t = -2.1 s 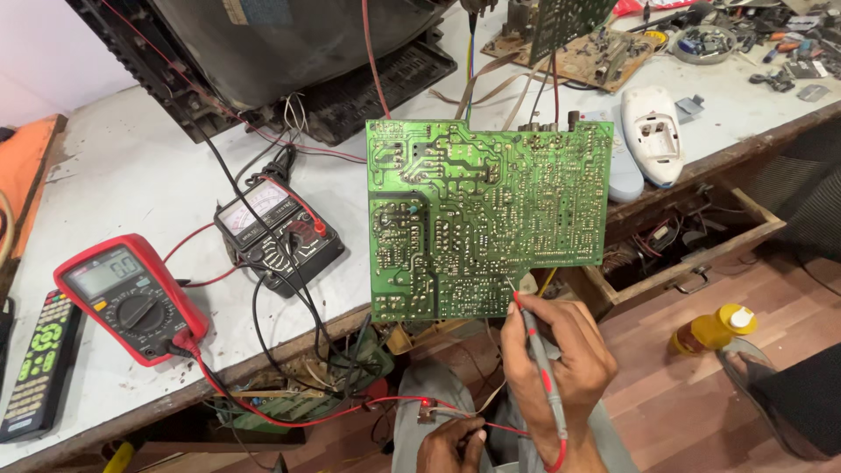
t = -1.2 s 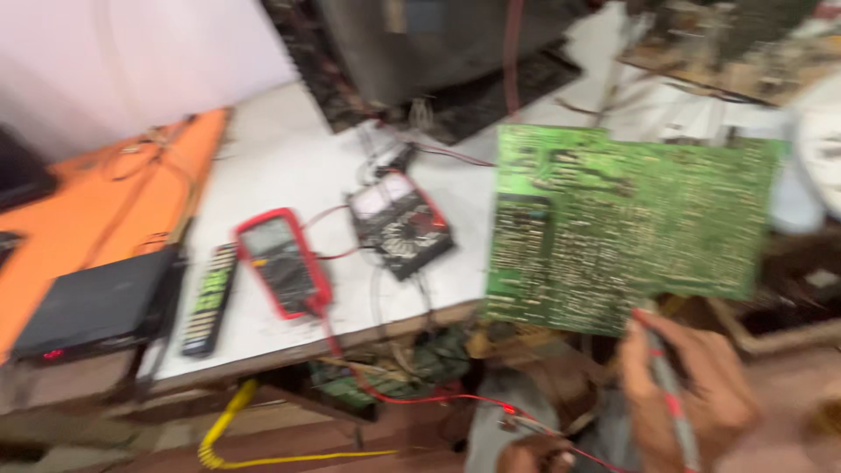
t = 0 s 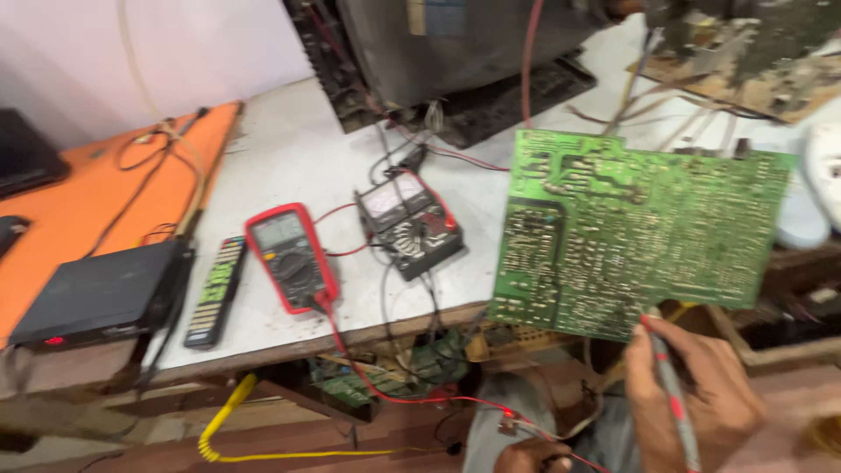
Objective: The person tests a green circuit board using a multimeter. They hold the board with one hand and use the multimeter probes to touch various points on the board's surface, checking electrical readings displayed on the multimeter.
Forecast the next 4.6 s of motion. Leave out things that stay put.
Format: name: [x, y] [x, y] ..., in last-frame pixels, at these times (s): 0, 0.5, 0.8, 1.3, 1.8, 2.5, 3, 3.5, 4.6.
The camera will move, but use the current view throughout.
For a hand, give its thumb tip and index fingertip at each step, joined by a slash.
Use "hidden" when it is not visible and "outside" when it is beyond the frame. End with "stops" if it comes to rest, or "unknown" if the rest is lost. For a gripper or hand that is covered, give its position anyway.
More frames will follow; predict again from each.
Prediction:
grey and red multimeter probe: [670, 389] [672, 392] [666, 388] [666, 386] [666, 385] [646, 397] [646, 409] [641, 409] [650, 381]
right hand: [642, 331]/[654, 318] [644, 331]/[656, 318] [640, 330]/[652, 316] [640, 330]/[652, 316] [641, 328]/[652, 315] [624, 345]/[637, 330] [626, 351]/[637, 347] [618, 354]/[627, 351] [621, 322]/[631, 312]

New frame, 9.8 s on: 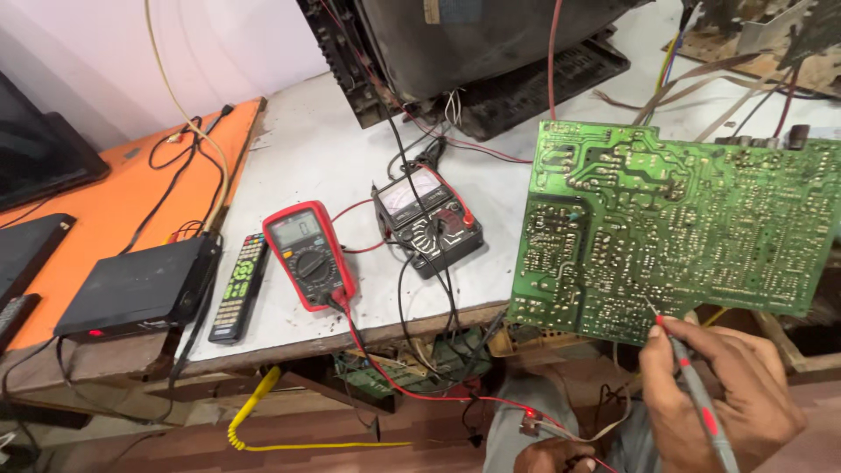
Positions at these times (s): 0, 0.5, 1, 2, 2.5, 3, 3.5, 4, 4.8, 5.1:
grey and red multimeter probe: [696, 392] [705, 400] [700, 402] [696, 392] [695, 392] [698, 401] [697, 397] [677, 393] [672, 387] [673, 386]
right hand: [665, 337]/[676, 323] [668, 333]/[682, 324] [663, 334]/[679, 320] [660, 338]/[671, 323] [660, 334]/[671, 323] [661, 334]/[676, 323] [661, 334]/[674, 317] [640, 329]/[652, 312] stops

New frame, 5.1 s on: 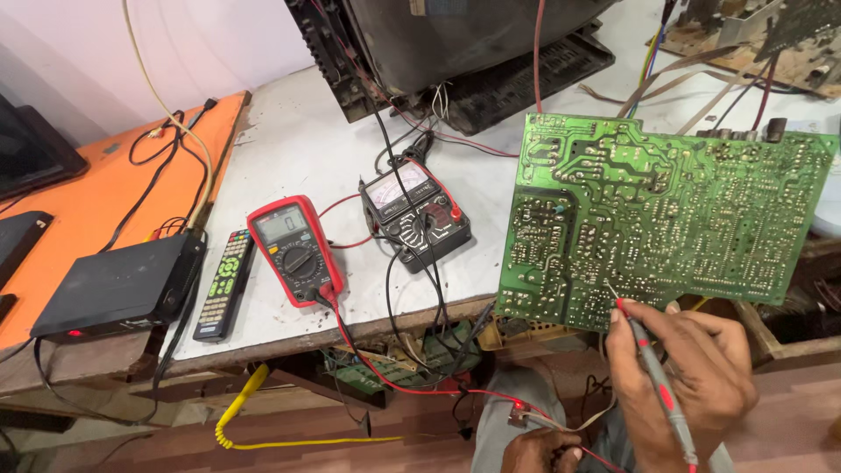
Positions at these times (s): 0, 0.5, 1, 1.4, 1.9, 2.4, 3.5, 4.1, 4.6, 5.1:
grey and red multimeter probe: [656, 373] [661, 375] [663, 380] [665, 379] [665, 380] [664, 375] [679, 385] [687, 384] [685, 384] [681, 381]
left hand: [576, 450]/[572, 441] [572, 440]/[575, 427] [519, 332]/[483, 273] [506, 318]/[496, 286] [507, 318]/[495, 287] [505, 319]/[493, 289] [497, 311]/[490, 281] stops
right hand: [620, 316]/[630, 305] [622, 316]/[633, 305] [622, 323]/[634, 304] [623, 322]/[636, 304] [625, 322]/[638, 302] [624, 320]/[636, 306] [644, 320]/[657, 307] [654, 318]/[665, 309] [649, 318]/[660, 310] [644, 317]/[654, 306]

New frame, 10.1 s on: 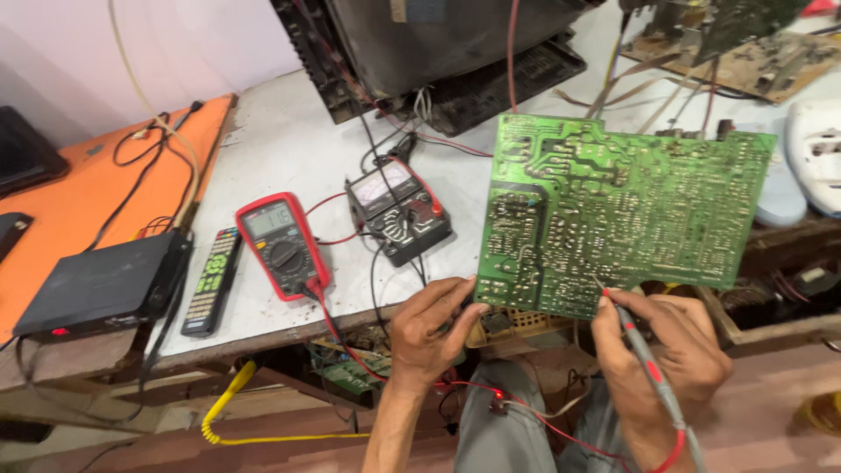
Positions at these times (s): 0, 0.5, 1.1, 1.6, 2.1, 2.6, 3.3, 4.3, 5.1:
grey and red multimeter probe: [645, 356] [640, 357] [651, 367] [652, 366] [650, 363] [661, 363] stops
right hand: [605, 301]/[616, 290] [606, 302]/[616, 290] [623, 307]/[634, 298] [621, 307]/[629, 299] [617, 309]/[627, 296] [628, 311]/[640, 303] stops

